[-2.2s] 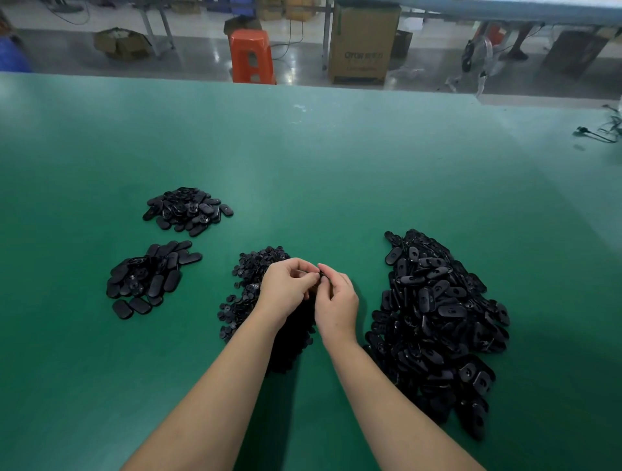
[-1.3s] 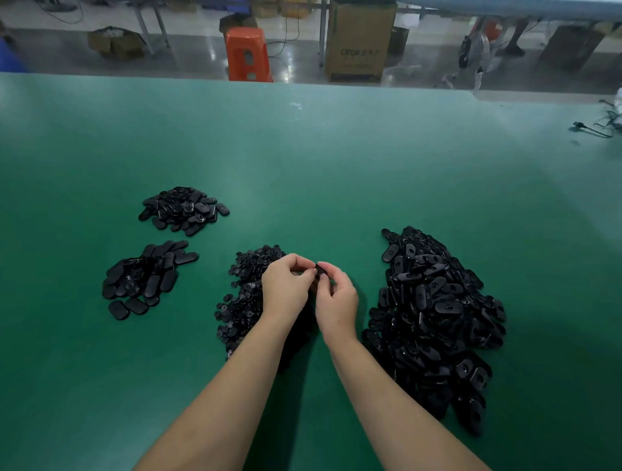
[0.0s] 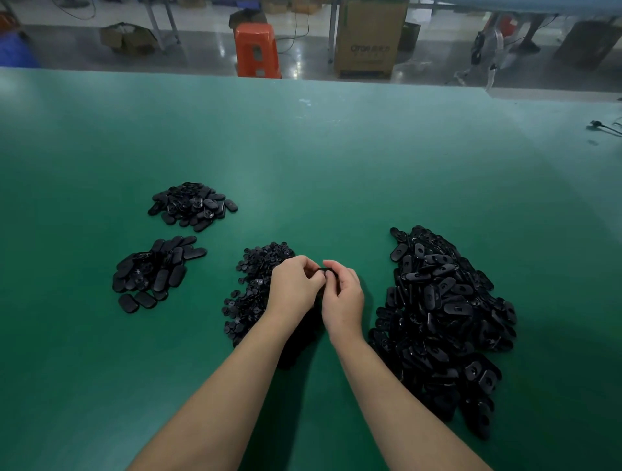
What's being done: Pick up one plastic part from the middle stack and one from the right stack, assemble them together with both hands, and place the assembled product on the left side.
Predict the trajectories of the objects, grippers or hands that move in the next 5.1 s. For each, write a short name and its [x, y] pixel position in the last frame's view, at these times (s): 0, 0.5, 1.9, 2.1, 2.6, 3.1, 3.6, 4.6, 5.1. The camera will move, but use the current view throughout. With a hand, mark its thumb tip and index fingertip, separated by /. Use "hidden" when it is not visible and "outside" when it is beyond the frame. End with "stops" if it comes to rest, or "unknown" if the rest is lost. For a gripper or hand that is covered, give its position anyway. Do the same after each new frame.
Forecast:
black oval plastic shell: [327, 271] [324, 271] hidden hidden [188, 272] stops
black oval plastic shell: hidden hidden hidden hidden hidden hidden [438, 258] [340, 266] [334, 276]
left hand: [318, 272]/[318, 273] [315, 272]/[318, 274] [200, 275]/[204, 266] [202, 281]/[204, 273] [216, 284]/[222, 279] stops
right hand: [332, 274]/[323, 264] [328, 275]/[318, 268] [323, 272]/[320, 264] [322, 272]/[319, 265] [338, 262]/[328, 263] [445, 263]/[428, 252] [434, 258]/[433, 261] [341, 275]/[341, 264] [334, 276]/[339, 274]

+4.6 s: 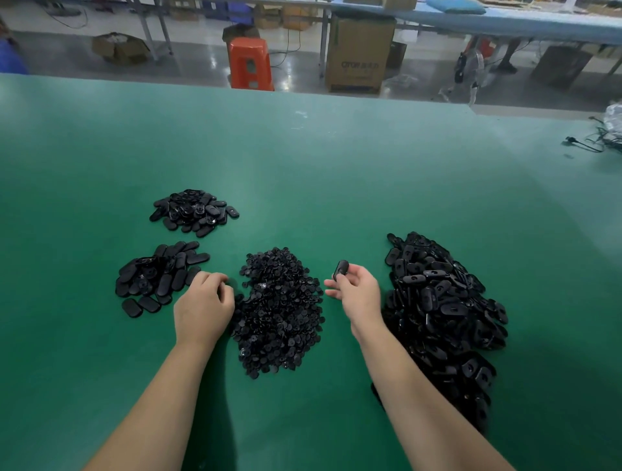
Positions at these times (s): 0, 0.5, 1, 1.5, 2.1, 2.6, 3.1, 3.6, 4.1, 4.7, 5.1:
small black plastic button: hidden hidden hidden [248, 275] [317, 273] [334, 275] hidden hidden hidden hidden hidden
left hand: [220, 286]/[225, 283] [219, 286]/[226, 283] [245, 279]/[243, 279] [250, 277]/[252, 278] [313, 275]/[313, 273] [327, 277]/[332, 275] [323, 275]/[328, 276] [322, 271]/[327, 273] [333, 275]/[330, 271] [329, 274]/[334, 275] [331, 279]/[332, 282]
right hand: [342, 278]/[342, 268] [335, 279]/[341, 277] [339, 279]/[343, 280] [346, 275]/[346, 271] [355, 274]/[348, 273] [346, 275]/[343, 274] stops

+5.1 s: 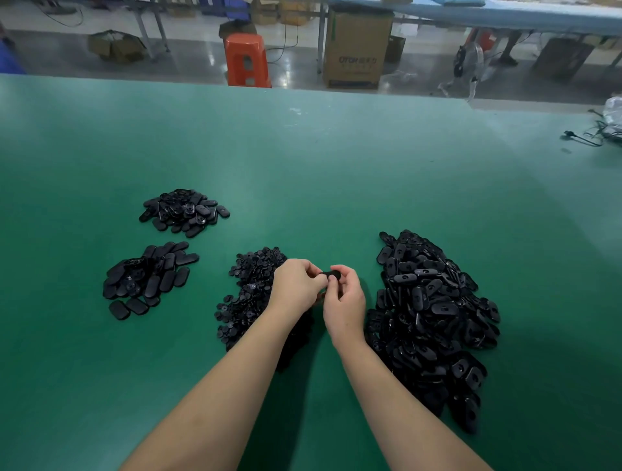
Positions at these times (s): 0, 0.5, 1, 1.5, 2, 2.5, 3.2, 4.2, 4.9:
black oval plastic shell: [330, 275] [331, 275] [329, 276] [251, 255] [181, 269] hidden hidden hidden hidden
left hand: [321, 279]/[321, 282] [321, 276]/[322, 280] [314, 275]/[319, 279] [251, 259]/[251, 259] [180, 276]/[178, 263] [199, 281]/[204, 268] stops
right hand: [333, 278]/[330, 270] [332, 276]/[331, 270] [329, 277]/[328, 274] [329, 275]/[324, 271] [325, 276]/[320, 274] [321, 281]/[317, 277] [388, 254]/[391, 250] [365, 279]/[366, 259] [372, 274]/[365, 264]

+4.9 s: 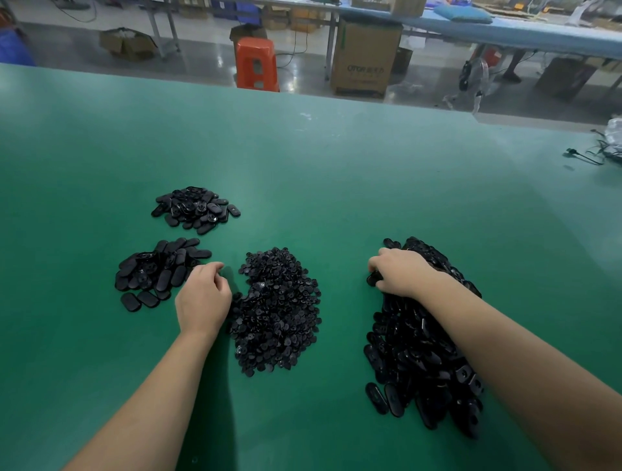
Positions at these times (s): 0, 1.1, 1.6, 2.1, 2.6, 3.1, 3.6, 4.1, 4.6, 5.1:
black oval plastic shell: hidden [379, 239] [333, 261] [336, 267] [331, 279] [332, 278] [329, 275] [331, 275] [334, 274] [336, 273]
small black plastic button: hidden hidden hidden hidden hidden [236, 278] [236, 274] [323, 266] hidden hidden
left hand: [214, 276]/[218, 266] [213, 277]/[219, 270] [213, 277]/[218, 269] [222, 278]/[228, 273] [234, 278]/[237, 271] [231, 280]/[232, 278] [234, 275]/[233, 280] [317, 267]/[323, 266] [320, 270]/[327, 270] [324, 270]/[330, 271]
right hand: [379, 278]/[372, 268] [383, 235]/[375, 237] [334, 263]/[332, 262] [343, 267]/[344, 254] [338, 278]/[332, 269] [338, 278]/[334, 273] [336, 279]/[332, 274] [338, 277]/[333, 274] stops

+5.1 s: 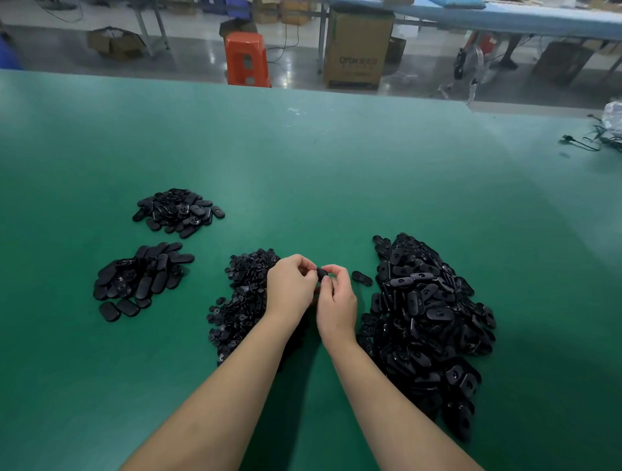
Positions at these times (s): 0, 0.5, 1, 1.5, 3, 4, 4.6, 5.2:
left hand: [309, 272]/[315, 273] [315, 271]/[318, 271] [319, 275]/[320, 272] [317, 275]/[319, 275] [318, 274]/[318, 273] [214, 278]/[216, 276] [218, 283]/[224, 274] [217, 283]/[223, 266]
right hand: [328, 278]/[321, 273] [329, 275]/[325, 274] [326, 275]/[323, 272] [329, 277]/[324, 273] [332, 276]/[322, 272] [320, 277]/[317, 275] [340, 267]/[333, 263] [345, 279]/[345, 269]

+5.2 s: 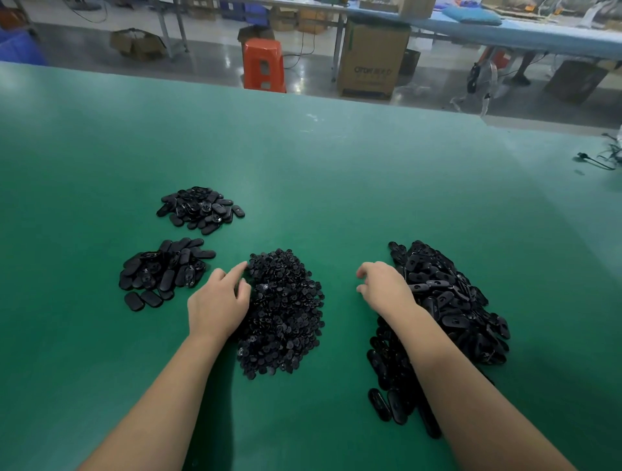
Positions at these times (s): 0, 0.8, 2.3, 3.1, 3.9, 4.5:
black oval plastic shell: hidden [351, 290] [353, 273] [336, 283] [339, 283] [341, 283]
small black plastic button: hidden [243, 282] [240, 280] [236, 273] [333, 281] hidden
left hand: [238, 280]/[243, 264] [236, 282]/[240, 283] [236, 282]/[236, 278] [236, 273]/[240, 275] [327, 284]/[333, 283] [330, 284]/[332, 284]
right hand: [361, 283]/[361, 273] [343, 293]/[353, 278] [345, 271]/[350, 266] [346, 283]/[340, 279] stops

